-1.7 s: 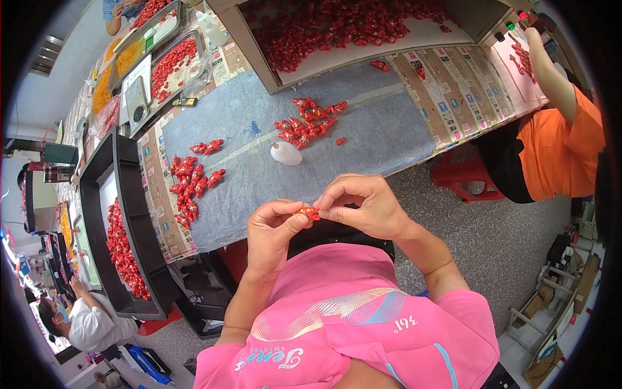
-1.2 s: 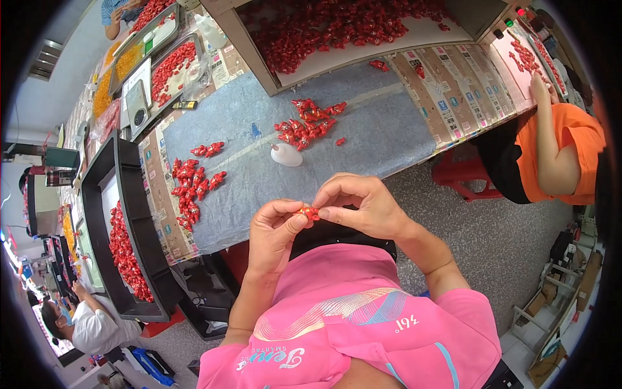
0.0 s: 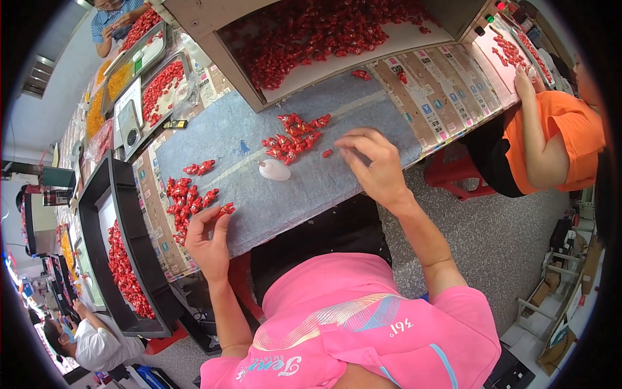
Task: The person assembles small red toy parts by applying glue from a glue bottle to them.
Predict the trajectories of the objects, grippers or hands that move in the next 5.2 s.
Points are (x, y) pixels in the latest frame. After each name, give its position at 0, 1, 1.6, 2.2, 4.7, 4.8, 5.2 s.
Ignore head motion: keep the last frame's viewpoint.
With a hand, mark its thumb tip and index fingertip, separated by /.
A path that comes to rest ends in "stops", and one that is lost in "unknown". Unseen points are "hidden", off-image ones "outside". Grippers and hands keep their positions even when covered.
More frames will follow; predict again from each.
white glue bottle: (275, 170) (275, 170) (283, 178) (333, 201) (331, 208) (330, 208) (336, 189)
red toy figure: hidden (287, 209) (265, 211) (275, 207) stops
left hand: (228, 217)/(220, 208) (289, 216)/(283, 200) (269, 218)/(265, 201) (278, 216)/(273, 199) stops
right hand: (344, 154)/(340, 144) (299, 220)/(300, 205) (286, 188)/(281, 159) (321, 221)/(331, 188) (321, 222)/(330, 195) (322, 222)/(331, 194) (324, 199)/(338, 176)

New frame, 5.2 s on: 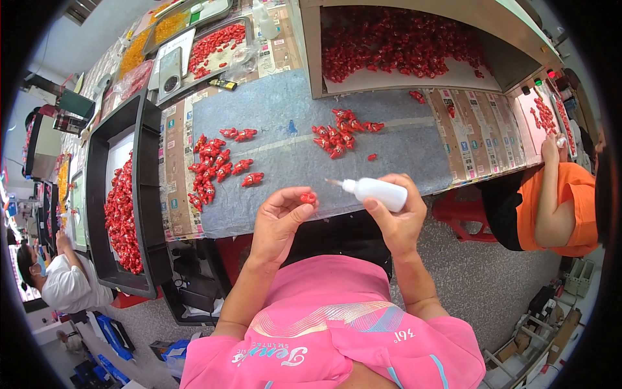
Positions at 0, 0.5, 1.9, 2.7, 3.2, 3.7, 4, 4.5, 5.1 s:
white glue bottle: (379, 194) (318, 165) stops
red toy figure: (309, 198) (287, 207) (324, 213) (330, 223) (329, 220) (327, 222) (327, 222) (324, 221) (321, 221)
small red plastic piece: (372, 158) (372, 158) (330, 211) (333, 219) (336, 217) (334, 219) (333, 222) (332, 220) (353, 186)
left hand: (308, 208)/(306, 190) (289, 217)/(284, 198) (326, 221)/(318, 209) (328, 228)/(323, 222) (323, 228)/(322, 219) (319, 230)/(315, 221) (320, 231)/(316, 222) (318, 229)/(311, 220) (314, 225)/(309, 213)
right hand: (362, 201)/(379, 182) (313, 179)/(318, 155) (333, 218)/(338, 210) (334, 231)/(340, 217) (341, 221)/(342, 214) (338, 224)/(340, 216) (336, 223)/(341, 218) (336, 223)/(340, 217) (359, 189)/(362, 187)

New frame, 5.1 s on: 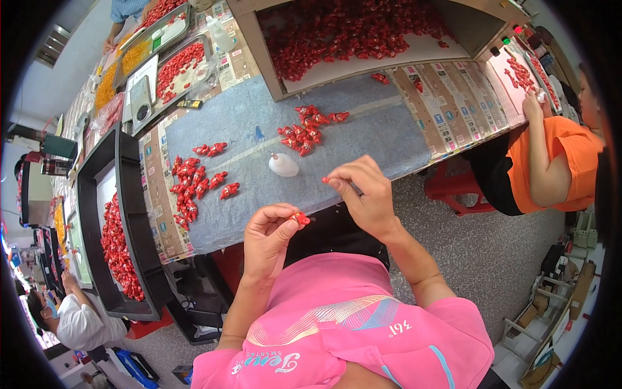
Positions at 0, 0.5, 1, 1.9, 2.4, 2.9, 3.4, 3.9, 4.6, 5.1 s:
red toy figure: (300, 220) (297, 220) (299, 226) (307, 221) (309, 221) (309, 222) (308, 223) (317, 239) (312, 241) (309, 236)
small red plastic piece: (326, 180) (333, 157) stops
small red plastic piece: hidden hidden hidden (313, 216) (314, 220) (314, 221) (313, 221) (324, 239) (319, 242) (316, 237)
left hand: (295, 225)/(288, 213) (290, 226)/(285, 216) (292, 230)/(287, 220) (301, 228)/(294, 217) (304, 230)/(299, 221) (303, 231)/(298, 222) (301, 229)/(296, 219) (308, 247)/(301, 239) (305, 247)/(301, 238) (300, 238)/(297, 226)
right hand: (333, 182)/(336, 179) (329, 104)/(325, 98) (306, 76)/(303, 70) (320, 215)/(316, 212) (320, 220)/(317, 216) (318, 223)/(316, 219) (319, 222)/(316, 219) (332, 239)/(328, 229) (326, 245)/(325, 237) (324, 239)/(324, 234)

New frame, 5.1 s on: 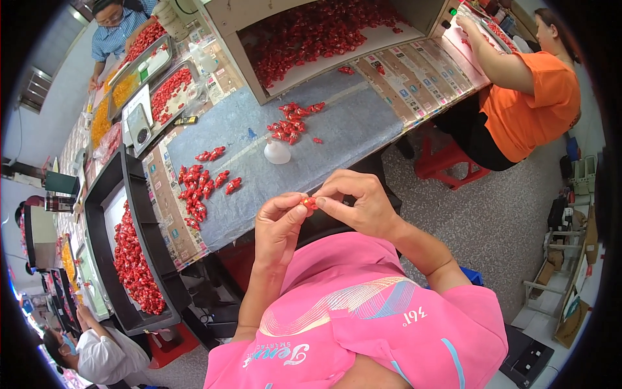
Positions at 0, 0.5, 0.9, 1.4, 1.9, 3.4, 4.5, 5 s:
red toy figure: (308, 204) (330, 206) (353, 200) (350, 184) (327, 193) (313, 202) (309, 204) (304, 208)
small red plastic piece: (314, 202) (336, 205) (361, 199) (357, 180) (333, 191) (318, 200) (313, 202) (308, 207)
left hand: (301, 210)/(296, 199) (323, 213)/(317, 203) (339, 203)/(334, 192) (338, 187)/(333, 178) (314, 198)/(309, 187) (305, 205)/(301, 198) unknown
right hand: (321, 203)/(320, 198) (343, 208)/(342, 202) (366, 200)/(367, 196) (365, 179)/(367, 177) (342, 192)/(337, 184) (322, 200)/(318, 193) (318, 202)/(312, 196) (312, 206)/(308, 198)

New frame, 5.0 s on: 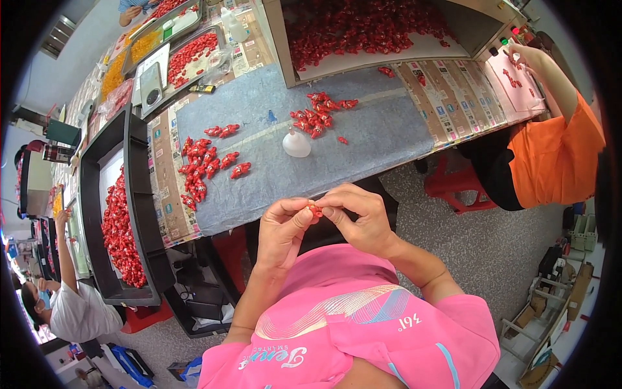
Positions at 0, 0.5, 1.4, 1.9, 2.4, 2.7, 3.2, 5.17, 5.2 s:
white glue bottle: (296, 144) (296, 144) (296, 144) (296, 144) (296, 144) (296, 144) (296, 144) (359, 181) (358, 181)
red toy figure: (315, 212) (299, 207) (232, 184) stops
small red plastic piece: (320, 211) (308, 205) hidden hidden hidden hidden hidden hidden hidden
red toy figure: hidden hidden hidden hidden hidden hidden (320, 159) (288, 197) (286, 195)
left hand: (305, 211)/(304, 203) (291, 211)/(288, 198) (233, 193)/(225, 183) (229, 197)/(221, 183) (287, 210)/(284, 199) (306, 217)/(305, 206) (312, 216)/(306, 201) (273, 197)/(288, 185) (272, 196)/(289, 183)
right hand: (324, 211)/(322, 202) (319, 208)/(312, 192) (331, 204)/(326, 197) (340, 200)/(336, 193) (359, 148)/(354, 138) (337, 130)/(333, 117) (334, 169)/(329, 157) (345, 197)/(357, 171) (344, 197)/(357, 171)

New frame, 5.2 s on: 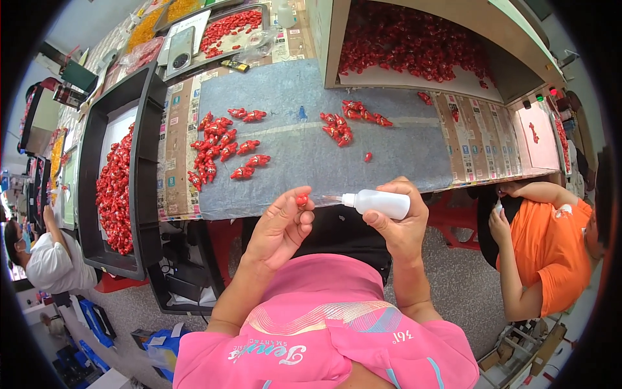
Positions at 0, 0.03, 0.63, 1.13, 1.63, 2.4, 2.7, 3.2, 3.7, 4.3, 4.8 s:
white glue bottle: (380, 203) (379, 204) (374, 205) (369, 206) (368, 206) (369, 208) (369, 211) (367, 212) (367, 210) (355, 188) (325, 164)
left hand: (286, 197)/(305, 188) (286, 196)/(306, 186) (297, 197)/(310, 186) (296, 198)/(307, 186) (296, 198)/(307, 186) (298, 200)/(307, 187) (300, 202)/(308, 189) (299, 202)/(308, 188) (301, 202)/(309, 189) (291, 206)/(299, 192) (290, 215)/(296, 196)
right hand: (362, 216)/(380, 193) (361, 216)/(379, 192) (357, 215)/(375, 193) (353, 216)/(370, 194) (352, 216)/(368, 194) (353, 218)/(370, 196) (352, 223)/(369, 199) (350, 224)/(367, 200) (350, 222)/(366, 199) (342, 198)/(356, 181) (336, 180)/(344, 154)

